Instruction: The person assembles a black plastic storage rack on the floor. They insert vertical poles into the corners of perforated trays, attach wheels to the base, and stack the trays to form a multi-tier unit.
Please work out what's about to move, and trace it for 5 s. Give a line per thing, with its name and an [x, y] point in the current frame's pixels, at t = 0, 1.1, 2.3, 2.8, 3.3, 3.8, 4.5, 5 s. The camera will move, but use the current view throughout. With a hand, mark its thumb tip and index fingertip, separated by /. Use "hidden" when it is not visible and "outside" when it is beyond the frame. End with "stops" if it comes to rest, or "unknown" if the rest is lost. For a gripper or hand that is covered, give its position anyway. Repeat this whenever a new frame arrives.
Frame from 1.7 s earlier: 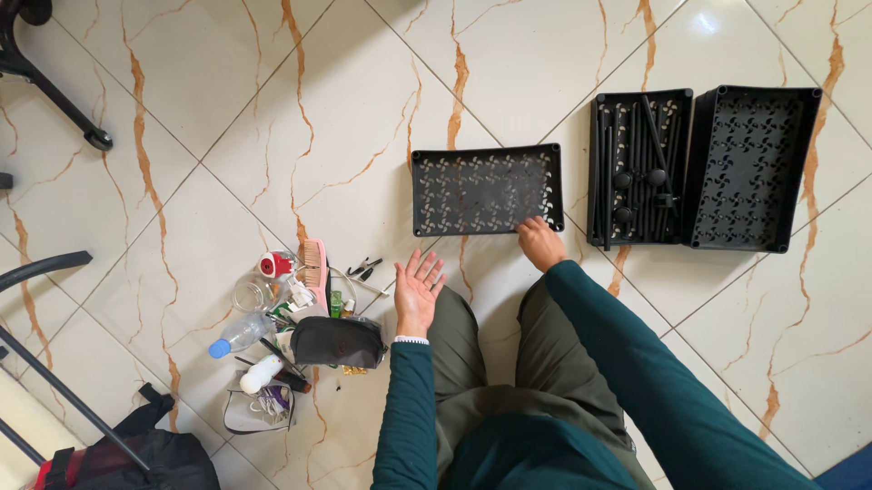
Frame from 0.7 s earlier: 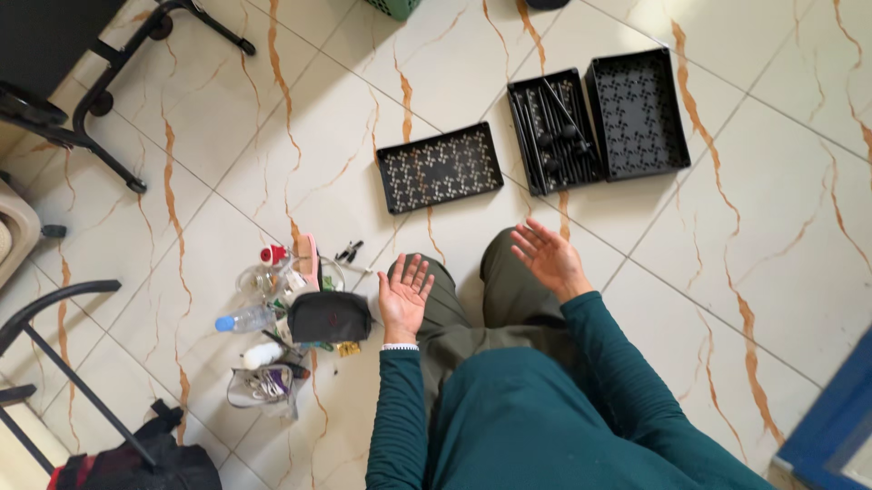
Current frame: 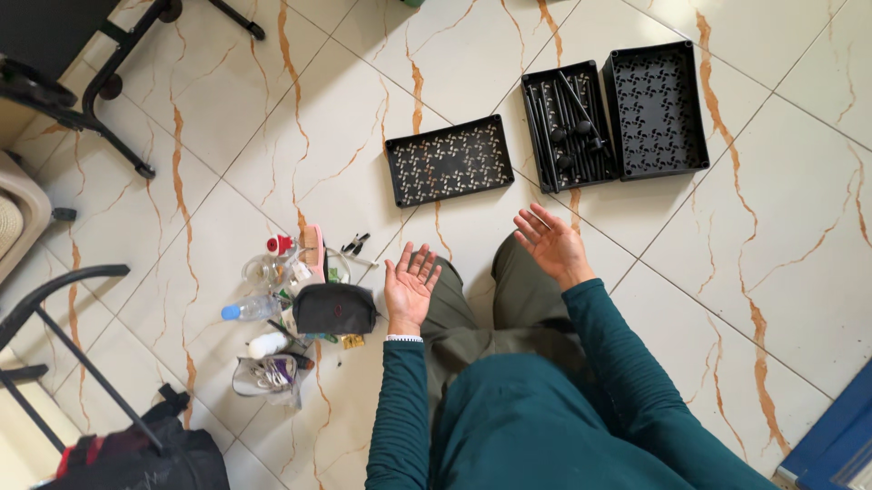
black perforated tray: [657, 110] [662, 101] [483, 199] [437, 173] [485, 142] [464, 158] [442, 221] [440, 234]
black caster wheel: [597, 144] [597, 144] [597, 144] [597, 144] [598, 152] [581, 128] [484, 163] [478, 172]
left hand: [386, 261]/[412, 244] [406, 211]/[425, 207] [440, 172]/[406, 122] [479, 164]/[468, 134] [480, 154]/[462, 137] [463, 171]/[447, 152] [459, 211]/[434, 169] [462, 226]/[437, 174]
right hand: [551, 215]/[532, 206] [620, 171]/[641, 153] [564, 147]/[554, 150] [586, 142]/[587, 137] [591, 144]/[605, 140] [579, 130]/[588, 118] [483, 172]/[480, 140] [475, 192]/[477, 153]

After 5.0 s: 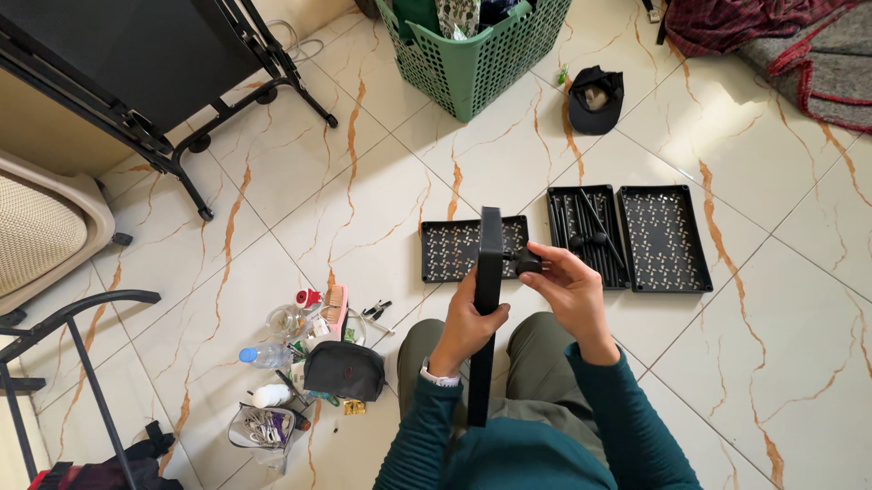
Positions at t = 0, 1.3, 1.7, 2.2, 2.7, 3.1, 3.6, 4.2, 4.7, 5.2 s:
black perforated tray: [485, 310] [500, 248] [504, 252] [501, 250] [496, 255] [487, 266] [485, 260] [469, 247] [491, 234] [508, 226]
black caster wheel: [527, 261] [489, 266] [489, 268] [477, 264] [461, 279] [457, 297] [460, 310] [392, 282] [448, 263] [479, 265]
black caster wheel: [598, 238] [598, 238] [604, 241] [612, 244] [573, 196] [555, 206] [555, 212] [492, 178] hidden hidden
left hand: [507, 306]/[491, 257] [489, 270]/[476, 254] [490, 269]/[478, 255] [486, 266]/[473, 247] [472, 277]/[462, 258] [461, 294]/[452, 271] [460, 303]/[457, 286] [423, 276]/[409, 261] [447, 269]/[420, 230] [504, 244]/[498, 225]
right hand: [525, 277]/[530, 245] [602, 268]/[609, 261] [608, 264]/[611, 243] [602, 247]/[615, 234] [583, 202]/[586, 177] [556, 221]/[571, 195] [556, 214]/[564, 194] [531, 252]/[535, 213] [522, 244]/[510, 217] [620, 210]/[623, 200]

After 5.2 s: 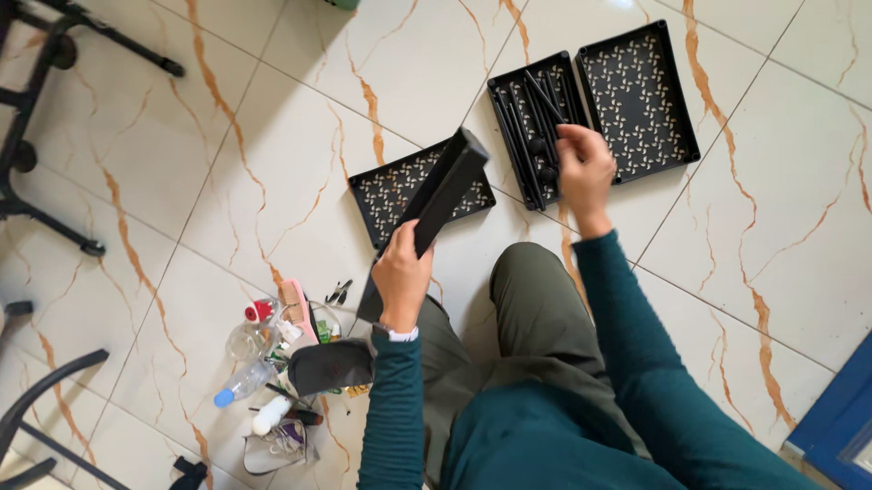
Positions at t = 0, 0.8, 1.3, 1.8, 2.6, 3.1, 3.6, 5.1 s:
black perforated tray: [429, 218] [448, 206] [432, 260] [427, 293] [428, 304] [410, 235] [435, 223] [419, 308]
black caster wheel: [408, 299] [463, 270] [467, 318] [460, 360] [474, 355] [472, 264] [494, 246] [470, 353]
black caster wheel: hidden [436, 327] [440, 385] [435, 421] [441, 374] [446, 346] [457, 308] hidden
black caster wheel: [548, 174] [565, 178] [500, 178] [451, 242] [426, 241] [397, 221] [419, 222] [411, 309]
black caster wheel: [538, 147] [538, 147] [538, 147] [538, 147] [538, 147] [538, 147] [539, 145] [501, 227]
left hand: [431, 242]/[415, 222] [443, 243]/[424, 229] [434, 282]/[405, 252] [432, 319]/[396, 278] [430, 318]/[391, 287] [415, 271]/[399, 264] [433, 251]/[419, 243] [415, 354]/[399, 339]
right hand: [562, 142]/[564, 128] [554, 173]/[566, 165] [491, 196]/[495, 162] [437, 260]/[440, 230] [430, 252]/[422, 218] [580, 148]/[577, 137] [544, 161]/[533, 142] [510, 232]/[508, 188]

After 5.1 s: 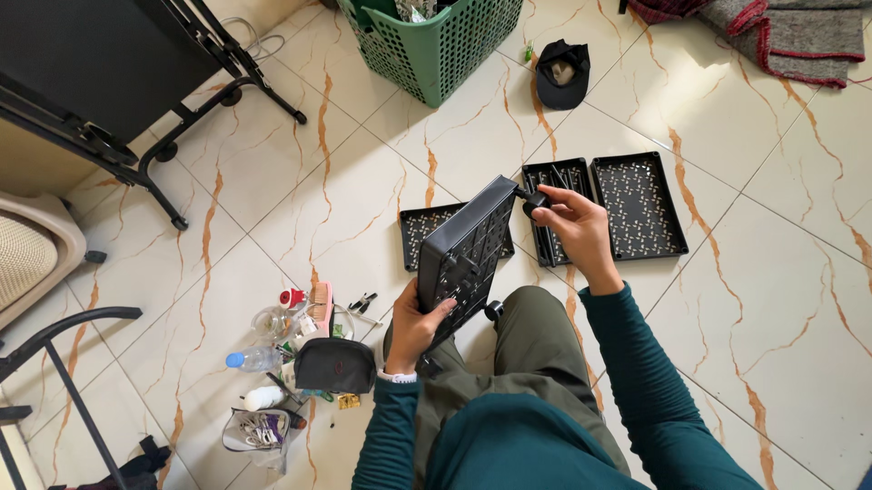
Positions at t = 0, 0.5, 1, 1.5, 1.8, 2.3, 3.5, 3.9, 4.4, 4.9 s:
black perforated tray: [465, 265] [464, 270] [465, 271] [476, 277] [476, 277] [485, 262] [491, 269] [488, 269] [482, 235] [438, 234]
black caster wheel: [493, 310] [493, 324] [489, 325] [527, 340] [527, 332] hidden hidden hidden hidden hidden
black caster wheel: [456, 272] [448, 272] [464, 277] [444, 278] [441, 288] [491, 309] [505, 320] [497, 311] [495, 290] hidden
black caster wheel: [534, 204] [539, 215] [542, 213] [556, 219] [546, 221] [546, 221] [541, 217] [554, 218] [535, 190] hidden
left hand: [452, 301]/[444, 287] [444, 304]/[437, 285] [447, 309]/[443, 285] [456, 314]/[449, 288] [455, 314]/[448, 289] [460, 316]/[452, 310] [465, 329]/[459, 311] [466, 330]/[463, 307] [452, 293]/[454, 266] [448, 276]/[465, 239]
right hand: [538, 212]/[541, 187] [540, 216]/[542, 194] [546, 216]/[546, 196] [584, 197]/[553, 197] [561, 204]/[547, 199] [541, 204]/[542, 204] [531, 184]/[514, 192] [557, 176]/[522, 196] [570, 168]/[541, 170] [507, 232]/[505, 235]

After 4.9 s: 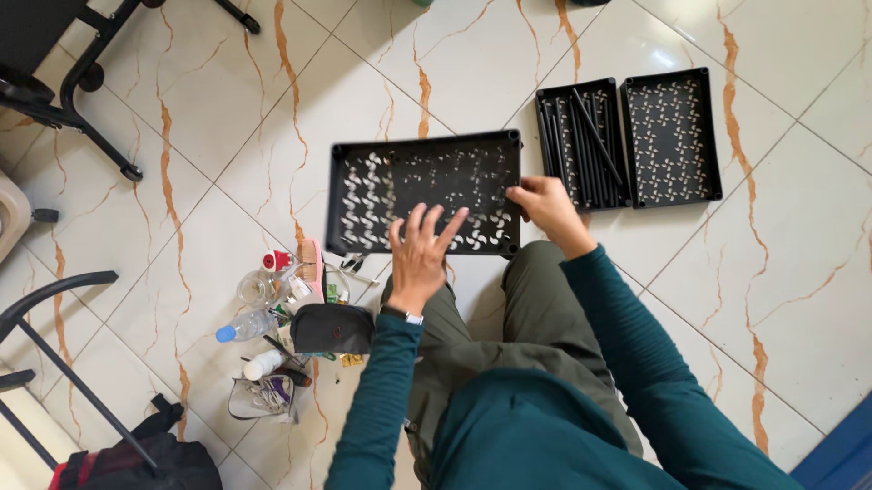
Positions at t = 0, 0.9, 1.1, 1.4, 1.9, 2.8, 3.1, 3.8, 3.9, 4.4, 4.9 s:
black perforated tray: [447, 177] [468, 165] [486, 163] [591, 131] [621, 140] [410, 193] [411, 202] [409, 223] [408, 225] stops
black perforated tray: [425, 195] [389, 207] [389, 203] [419, 190] [453, 185] [462, 163] stops
black caster wheel: hidden hidden hidden [358, 156] [399, 154] [403, 157] [403, 157] [403, 157] [403, 157] [403, 157] hidden
black caster wheel: hidden hidden hidden [479, 151] [507, 153] [512, 158] stops
black pole: hidden hidden hidden hidden hidden [557, 159] [582, 133] [540, 91] [522, 97] [529, 101] [529, 101]
black pole: hidden hidden hidden hidden hidden hidden hidden hidden hidden [562, 132] [566, 153]
left hand: [439, 252]/[459, 214] [389, 246]/[385, 244] [388, 240]/[386, 240] [418, 225]/[417, 225] [452, 210]/[446, 213] [421, 235]/[395, 224] [420, 244]/[395, 233] [420, 260]/[396, 254] stops
right hand: [509, 191]/[507, 192] [524, 186]/[531, 188] [548, 194]/[551, 198] [640, 205]/[641, 213] [658, 238]/[655, 245] [557, 211]/[568, 208] [557, 175]/[563, 172] [521, 141]/[527, 138] [516, 144]/[520, 140] [565, 181]/[568, 172] [562, 189]/[573, 184]

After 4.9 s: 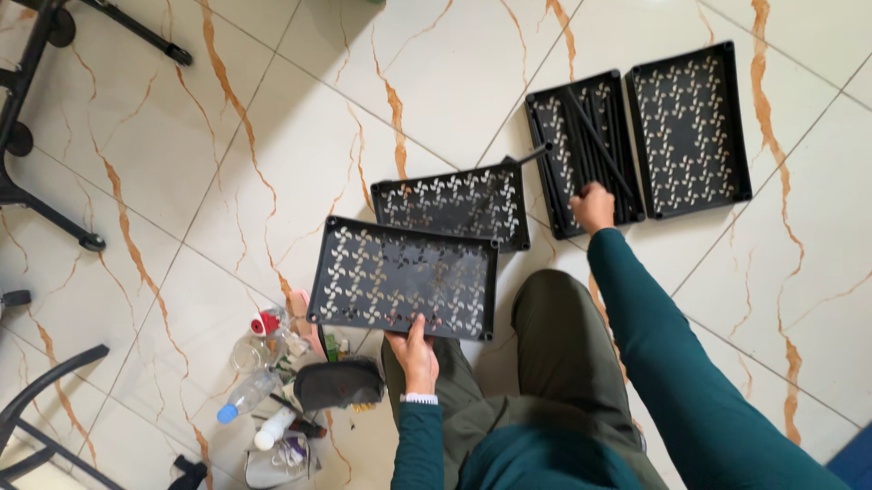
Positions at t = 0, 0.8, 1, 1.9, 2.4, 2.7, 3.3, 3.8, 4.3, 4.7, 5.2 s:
black perforated tray: [405, 278] [393, 275] [393, 275] [375, 285] [324, 323] [317, 338] [319, 344] [320, 340] [387, 334] [410, 319] [402, 311]
black pole: [578, 184] [569, 245] [541, 268] [562, 235] stops
black pole: [601, 142] [601, 142] [601, 142] [619, 123] [473, 197] [415, 220] [402, 245] [389, 256] stops
black pole: hidden hidden hidden hidden hidden hidden hidden hidden [625, 116] [613, 113] [756, 64]
left hand: [421, 317]/[393, 307] [412, 309]/[387, 305] [412, 307]/[386, 303] [395, 318]/[367, 313] [355, 352]/[329, 356] [350, 365]/[328, 372] [354, 370]/[330, 376] [352, 367]/[329, 368] [404, 368]/[382, 360] [424, 351]/[402, 341] [422, 346]/[397, 336]
right hand: [571, 192]/[583, 184] [530, 243]/[537, 237] [523, 250]/[527, 245] [601, 166]/[613, 157] [439, 205]/[439, 194] [412, 225]/[412, 220] [405, 243]/[405, 238] [430, 215]/[426, 208] [626, 144]/[624, 137] [593, 168]/[605, 163] [677, 101]/[701, 89]

